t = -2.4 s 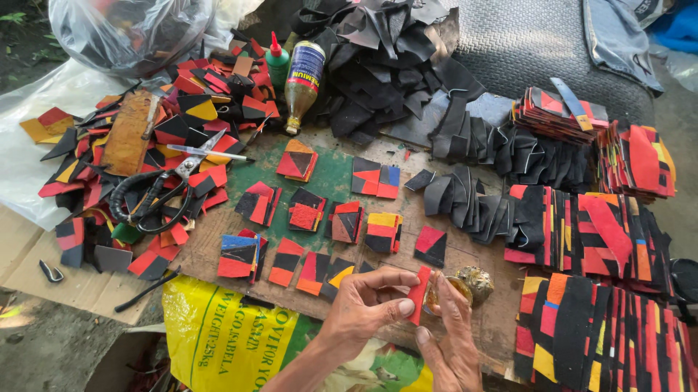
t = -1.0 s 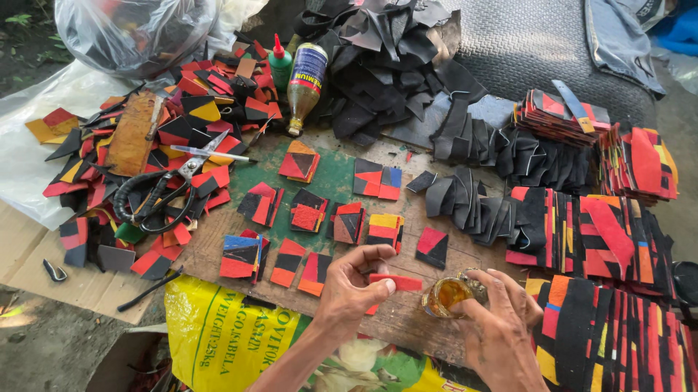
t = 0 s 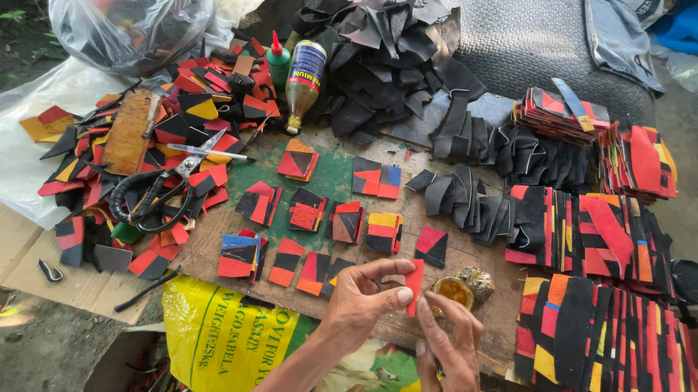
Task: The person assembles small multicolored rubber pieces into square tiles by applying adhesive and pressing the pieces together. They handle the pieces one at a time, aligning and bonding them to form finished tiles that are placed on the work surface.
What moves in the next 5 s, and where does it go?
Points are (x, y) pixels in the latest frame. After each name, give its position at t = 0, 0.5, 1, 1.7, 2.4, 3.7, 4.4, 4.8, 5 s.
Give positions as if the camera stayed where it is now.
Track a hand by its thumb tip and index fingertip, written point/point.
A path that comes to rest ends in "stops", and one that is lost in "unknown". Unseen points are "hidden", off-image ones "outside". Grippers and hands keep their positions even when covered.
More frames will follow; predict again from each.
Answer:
narrow red rubber strip: (414, 286) (423, 301) (422, 295) (427, 297) (432, 236) (446, 246) stops
red and black square rubber tile: (365, 176) (365, 176) (365, 176) (365, 176) (365, 176) hidden (374, 177) (360, 164) (377, 239)
left hand: (406, 295)/(413, 268) (412, 307)/(420, 279) (414, 302)/(419, 276) (418, 305)/(425, 277) (428, 242)/(433, 223) (396, 177)/(399, 166) (363, 181)/(364, 154) (351, 178)/(356, 163) (361, 262)/(371, 238)
right hand: (422, 339)/(420, 302) (440, 318)/(438, 277) (436, 332)/(432, 293) (429, 355)/(440, 275) (498, 342)/(486, 308) (481, 323)/(458, 300) (484, 328)/(459, 310) (474, 329)/(461, 309) (471, 324)/(469, 308)

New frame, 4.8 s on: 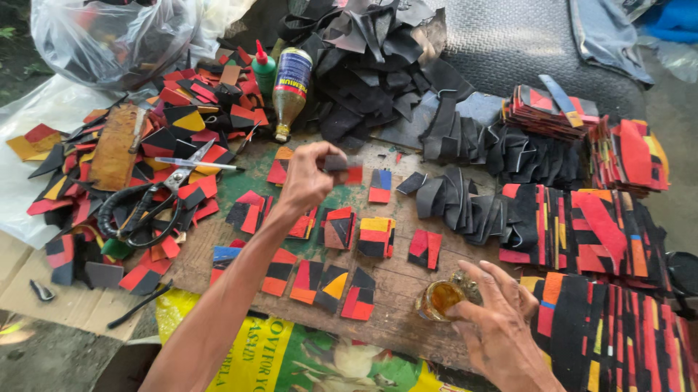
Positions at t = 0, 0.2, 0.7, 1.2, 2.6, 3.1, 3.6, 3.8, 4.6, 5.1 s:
red and black square rubber tile: (344, 169) (361, 245) (412, 297) (406, 291) (393, 277) (373, 265) (372, 270) (366, 276) (401, 303) (391, 289)
left hand: (337, 182)/(342, 167) (348, 267)/(357, 243) (412, 310)/(417, 287) (412, 306)/(417, 278) (399, 282)/(399, 258) (379, 272)/(363, 243) (374, 279)/(365, 242) (370, 281)/(368, 239) (403, 315)/(412, 285) (398, 301)/(403, 269)
right hand: (464, 330)/(450, 311) (461, 326)/(458, 310) (434, 318)/(451, 280) (426, 331)/(430, 297) (427, 346)/(417, 316) (463, 332)/(449, 312) (458, 331)/(446, 311) (456, 330)/(450, 314) (429, 321)/(437, 280) (411, 339)/(416, 306)

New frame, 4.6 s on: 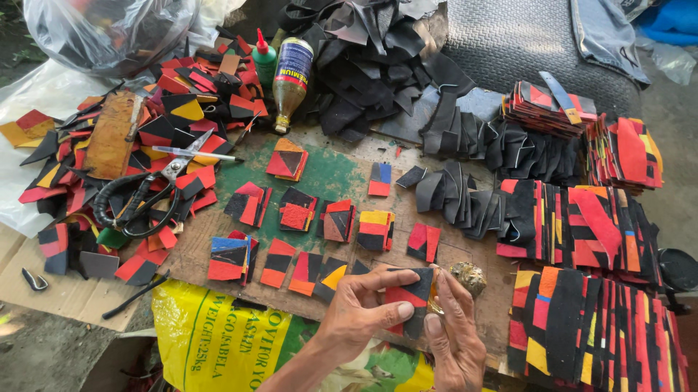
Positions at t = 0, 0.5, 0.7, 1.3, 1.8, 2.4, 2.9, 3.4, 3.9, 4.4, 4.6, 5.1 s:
red and black square rubber tile: (408, 298) (397, 285) (398, 286) (394, 279) (399, 272) (430, 244) stops
blue, black and red rubber piece: (380, 180) (380, 180) (380, 180) (380, 180) (380, 180) (380, 180) (380, 180) (388, 181) (388, 256) (413, 295) (413, 294) (409, 283)
left hand: (407, 311)/(415, 281) (402, 297)/(407, 265) (402, 297)/(407, 265) (398, 287)/(399, 255) (394, 276)/(403, 250) (427, 241)/(431, 225) (420, 205)/(417, 198) (386, 181)/(388, 163) (395, 265)/(392, 263) (405, 303)/(412, 277) (406, 301)/(414, 273) (405, 293)/(408, 263)
right hand: (432, 317)/(440, 277) (414, 335)/(419, 302) (412, 337)/(419, 303) (415, 344)/(418, 314) (481, 304)/(477, 273) (457, 328)/(452, 311) (457, 328)/(452, 312) (458, 326)/(453, 314) (444, 324)/(455, 294) (419, 328)/(439, 277) (417, 332)/(434, 282) (422, 335)/(420, 304)

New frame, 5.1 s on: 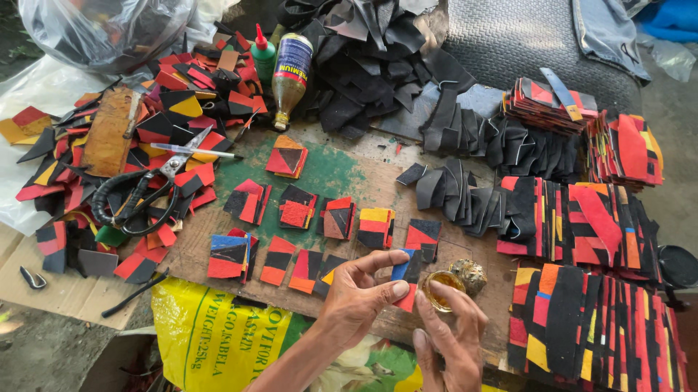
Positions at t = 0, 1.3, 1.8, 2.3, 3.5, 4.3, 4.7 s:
blue, black and red rubber piece: (406, 279) (413, 261) (421, 234) (431, 234) (418, 249) stops
small glass jar of amber glue: (442, 291) (442, 291) (442, 291) (442, 291) (418, 333) (410, 327) (417, 315)
glue-crusted yellow jar lid: (467, 275) (467, 275) (467, 275) (494, 279) (456, 325) (433, 314) (437, 297)
left hand: (402, 289)/(404, 259) (415, 270)/(406, 240) (418, 237)/(422, 221) (425, 237)/(425, 224) (431, 373)/(440, 342) (428, 342)/(416, 285) (428, 323)/(407, 274)
right hand: (418, 330)/(417, 300) (431, 330)/(429, 293) (488, 300)/(515, 257) (490, 299)/(515, 261) (445, 319)/(442, 271) (455, 312)/(449, 264) (455, 302)/(457, 270)

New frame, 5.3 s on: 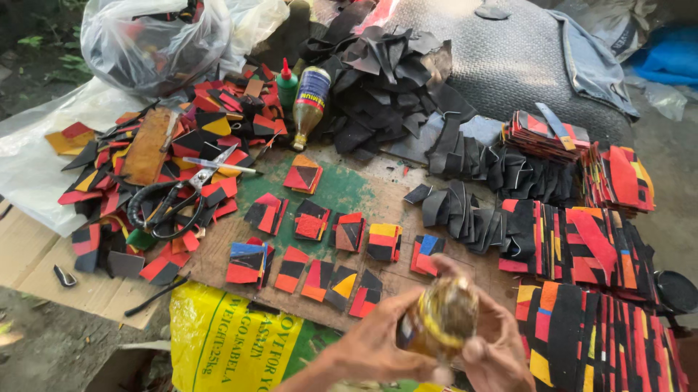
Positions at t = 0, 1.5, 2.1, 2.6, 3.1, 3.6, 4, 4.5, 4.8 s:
small glass jar of amber glue: (429, 328) (409, 293) (412, 287) (412, 300) (416, 290) (412, 272) (360, 205) (381, 183) (377, 179)
glue-crusted yellow jar lid: (449, 309) (417, 275) (421, 270) (422, 282) (424, 274) (425, 261) (362, 184) (386, 171) (381, 167)
left hand: (438, 376)/(443, 309) (434, 307)/(413, 276) (422, 294)/(401, 261) (424, 310)/(411, 278) (416, 297)/(405, 259) (409, 288)/(402, 252) (394, 219)/(370, 193) (390, 190)/(382, 163) (376, 188)/(357, 146)
right hand: (467, 337)/(437, 274) (434, 309)/(448, 278) (441, 303)/(438, 284) (440, 323)/(434, 286) (434, 310)/(446, 276) (425, 320)/(423, 291) (503, 299)/(510, 267) (437, 321)/(444, 312) (434, 326)/(446, 320)

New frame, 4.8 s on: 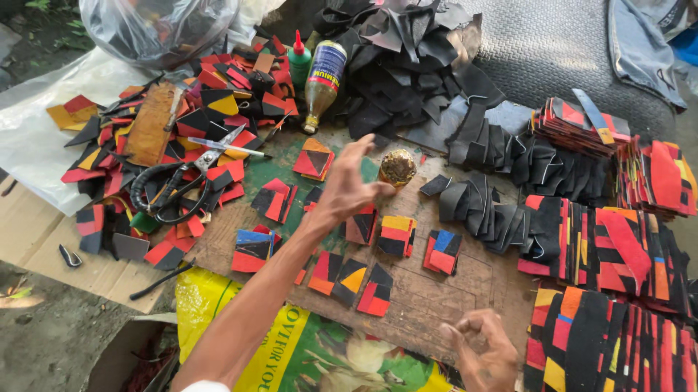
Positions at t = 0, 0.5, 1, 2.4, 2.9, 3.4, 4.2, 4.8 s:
black rubber piece with yellow triangle: (350, 281) (350, 281) (360, 283) (420, 283) (422, 286) (419, 291) stops
black rubber piece with red end: (376, 291) (376, 291) (393, 301) (453, 288) (452, 288) (448, 295) stops
left hand: (389, 183)/(371, 137) (352, 276)/(359, 249) (348, 286)/(366, 267) (413, 303)/(422, 263) (415, 303)/(424, 262) (385, 269)/(416, 267) (416, 309)/(422, 276) (415, 303)/(420, 273)
right hand: (446, 330)/(459, 325) (397, 298)/(407, 286) (392, 310)/(424, 260) (454, 301)/(488, 258) (450, 301)/(483, 266) (448, 309)/(450, 286) (443, 311)/(451, 284) (440, 313)/(452, 284)

